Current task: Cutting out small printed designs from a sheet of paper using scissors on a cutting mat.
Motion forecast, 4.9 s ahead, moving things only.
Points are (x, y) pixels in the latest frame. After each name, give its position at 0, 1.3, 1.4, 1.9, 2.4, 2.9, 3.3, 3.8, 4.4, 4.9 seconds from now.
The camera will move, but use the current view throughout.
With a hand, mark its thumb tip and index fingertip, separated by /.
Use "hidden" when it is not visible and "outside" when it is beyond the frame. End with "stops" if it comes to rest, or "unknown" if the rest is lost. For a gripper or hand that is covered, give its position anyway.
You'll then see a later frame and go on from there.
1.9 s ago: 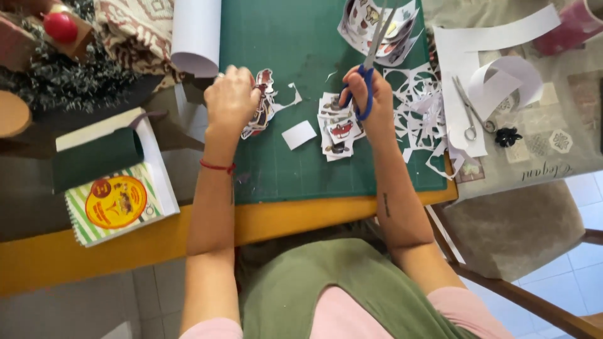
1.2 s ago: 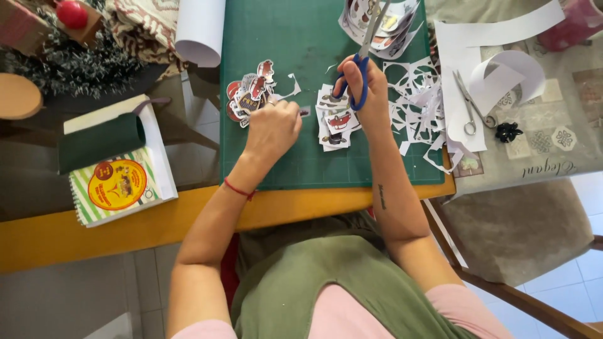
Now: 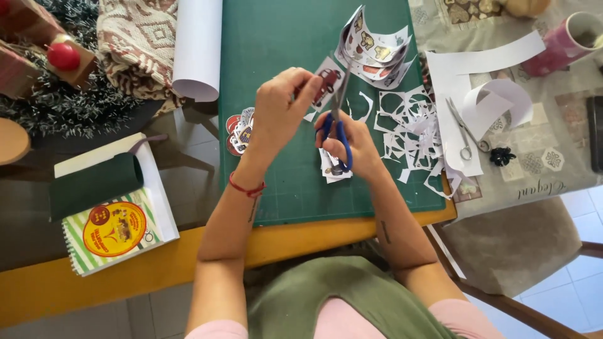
blue-handled scissors: (336, 113) (332, 120) (332, 120) (336, 120) (342, 123) (343, 121) (343, 121) (344, 121) (348, 122) (343, 122)
paper piece with red car print: (324, 87) (317, 89) (316, 89) (323, 96) (335, 101) (337, 100) (337, 100) (340, 107) (349, 111) (332, 110)
left hand: (318, 78)/(315, 91) (313, 83)/(312, 97) (313, 84)/(311, 98) (320, 91)/(315, 103) (329, 99)/(325, 110) (328, 98)/(328, 109) (331, 100)/(325, 113) (329, 92)/(330, 104) (334, 100)/(337, 107) (325, 93)/(323, 102)
right hand: (317, 146)/(316, 129) (316, 157)/(314, 139) (315, 158)/(314, 140) (318, 159)/(315, 141) (331, 158)/(321, 138) (332, 154)/(321, 137) (331, 155)/(324, 140) (329, 159)/(323, 144) (340, 159)/(323, 141) (331, 162)/(322, 143)

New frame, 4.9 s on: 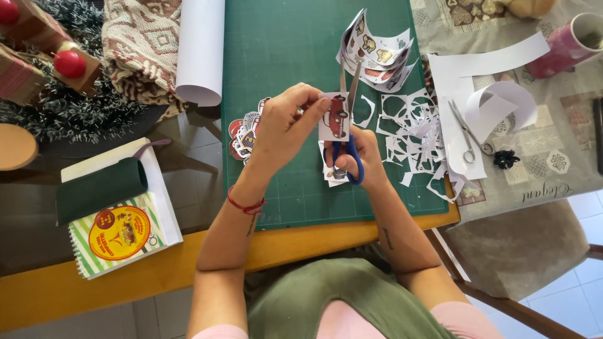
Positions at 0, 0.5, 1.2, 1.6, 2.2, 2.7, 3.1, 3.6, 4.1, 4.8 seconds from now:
blue-handled scissors: (345, 127) (336, 128) (329, 131) (331, 132) (334, 131) (330, 133) (341, 126) (339, 128) (339, 128) (332, 130)
paper piece with red car print: (334, 116) (315, 113) (306, 109) (313, 117) (316, 115) (306, 111) (320, 97) (318, 102) (316, 99) (309, 95)
left hand: (327, 100)/(326, 108) (313, 91)/(315, 103) (308, 90)/(311, 104) (318, 95)/(320, 109) (322, 97)/(321, 108) (321, 99)/(317, 103) (322, 101)/(318, 122) (324, 101)/(310, 126) (325, 101)/(308, 125) (314, 95)/(304, 116)
right hand: (333, 166)/(325, 148) (326, 172)/(322, 154) (318, 176)/(318, 159) (327, 179)/(313, 153) (329, 178)/(315, 153) (323, 179)/(316, 160) (328, 168)/(320, 147) (330, 171)/(316, 147) (328, 172)/(319, 151) (322, 176)/(319, 158)

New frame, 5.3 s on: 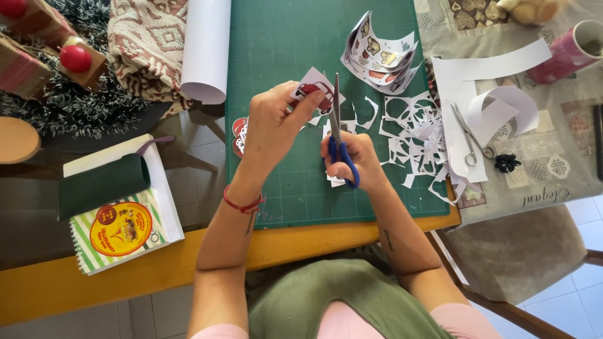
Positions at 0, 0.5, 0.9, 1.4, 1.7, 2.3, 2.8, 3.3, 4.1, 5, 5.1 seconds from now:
blue-handled scissors: (336, 130) (349, 128) (349, 128) (344, 128) (342, 128) (340, 130) stops
paper piece with red car print: (317, 91) (334, 102) (333, 103) (326, 100) (321, 96) (323, 103) (321, 100) (319, 99) (324, 106) (329, 109) (330, 109)
left hand: (317, 93)/(310, 113) (338, 102)/(326, 120) (337, 101)/(329, 118) (332, 100)/(318, 118) (328, 98)/(315, 119) (329, 98)/(314, 122) (329, 98)/(318, 119) (326, 98)/(312, 117) (328, 103)/(303, 125) (332, 101)/(315, 123) (334, 103)/(316, 124)
right hand: (324, 174)/(323, 157) (346, 175)/(323, 145) (343, 172)/(328, 146) (335, 174)/(326, 154) (330, 175)/(326, 155) (332, 175)/(321, 151) (330, 176)/(324, 156) (327, 174)/(325, 156) (328, 176)/(323, 156) (324, 178)/(318, 150) (325, 178)/(318, 149)

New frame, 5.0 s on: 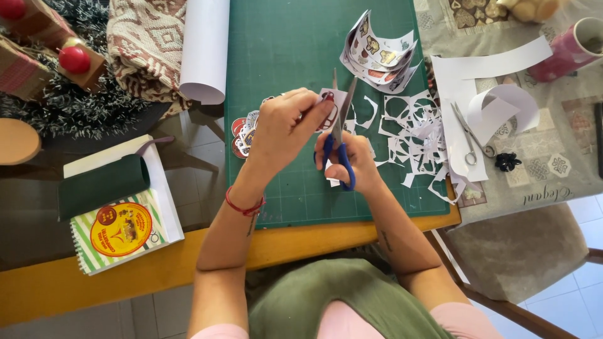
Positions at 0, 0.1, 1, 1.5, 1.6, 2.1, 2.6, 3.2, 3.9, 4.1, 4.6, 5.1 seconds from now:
blue-handled scissors: (336, 132) (337, 132) (333, 131) (334, 133) (334, 133) (333, 134) (348, 131) (345, 131) (349, 130) (346, 130) (339, 132) (335, 135)
paper piece with red car print: (327, 109) (328, 109) (321, 103) (324, 108) (324, 108) (322, 110) (342, 115) (337, 116) (343, 117) (337, 117) (322, 121) (312, 122)
left hand: (330, 101)/(313, 123) (331, 102)/(314, 123) (319, 94)/(317, 115) (325, 102)/(316, 120) (325, 101)/(315, 120) (325, 103)/(313, 122) (340, 104)/(337, 127) (335, 102)/(328, 126) (341, 105)/(333, 130) (334, 104)/(327, 129) (324, 107)/(307, 130) (316, 109)/(298, 132)
right hand: (323, 178)/(317, 150) (323, 178)/(317, 149) (320, 176)/(319, 156) (324, 183)/(314, 153) (324, 182)/(315, 155) (323, 182)/(317, 156) (339, 181)/(329, 156) (336, 176)/(330, 153) (343, 175)/(332, 151) (338, 176)/(331, 155) (328, 181)/(322, 159) (327, 181)/(322, 162)

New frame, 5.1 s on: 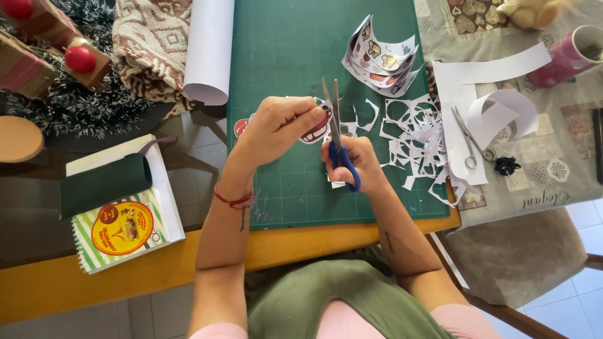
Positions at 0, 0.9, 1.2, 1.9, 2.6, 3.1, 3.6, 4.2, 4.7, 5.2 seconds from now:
blue-handled scissors: (336, 137) (344, 134) (337, 136) (326, 144) (343, 130) (346, 131) (341, 131) (338, 132) stops
paper piece with red car print: (315, 123) (330, 122) (320, 122) (299, 130) (323, 99) (330, 109) (321, 101) (321, 89) (333, 79) (338, 85)
left hand: (318, 111)/(301, 133) (335, 115)/(327, 134) (327, 117)/(320, 134) (308, 131)/(293, 146) (335, 114)/(323, 125) (343, 109)/(328, 131) (331, 110)/(320, 125) (329, 102)/(319, 116) (328, 96)/(328, 108) (327, 95)/(329, 104)
right hand: (328, 181)/(324, 164) (331, 178)/(327, 156) (330, 185)/(319, 156) (327, 194)/(316, 172) (333, 171)/(323, 149) (338, 171)/(323, 148) (333, 178)/(323, 155) (326, 176)/(323, 158) (324, 170)/(323, 153) (322, 168)/(319, 148)

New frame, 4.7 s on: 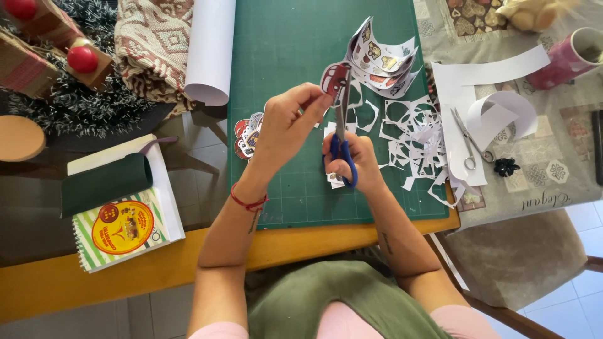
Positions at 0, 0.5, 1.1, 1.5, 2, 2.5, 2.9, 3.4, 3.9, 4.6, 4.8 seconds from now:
blue-handled scissors: (340, 129) (338, 129) (343, 131) (342, 132) (339, 133) (349, 132) (350, 131) (348, 131) (349, 133) (354, 133) (355, 132)
paper piece with red car print: (334, 80) (339, 86) (346, 92) (346, 94) (341, 94) (348, 98) (350, 98) (345, 98) (344, 109) (349, 114) (350, 114)
left hand: (329, 97)/(329, 109) (328, 96)/(330, 105) (334, 102)/(336, 110) (332, 104)/(335, 112) (329, 103)/(329, 112) (342, 109)/(336, 124) (343, 111)/(339, 123) (342, 115)/(332, 122) (340, 109)/(330, 126) (344, 114)/(337, 130) (347, 116)/(341, 132)
right hand: (324, 170)/(324, 154) (322, 169)/(320, 149) (331, 172)/(320, 145) (332, 178)/(319, 147) (327, 177)/(319, 151) (343, 177)/(325, 152) (347, 174)/(329, 150) (338, 176)/(328, 152) (339, 176)/(328, 151) (342, 179)/(338, 157) (343, 179)/(337, 158)

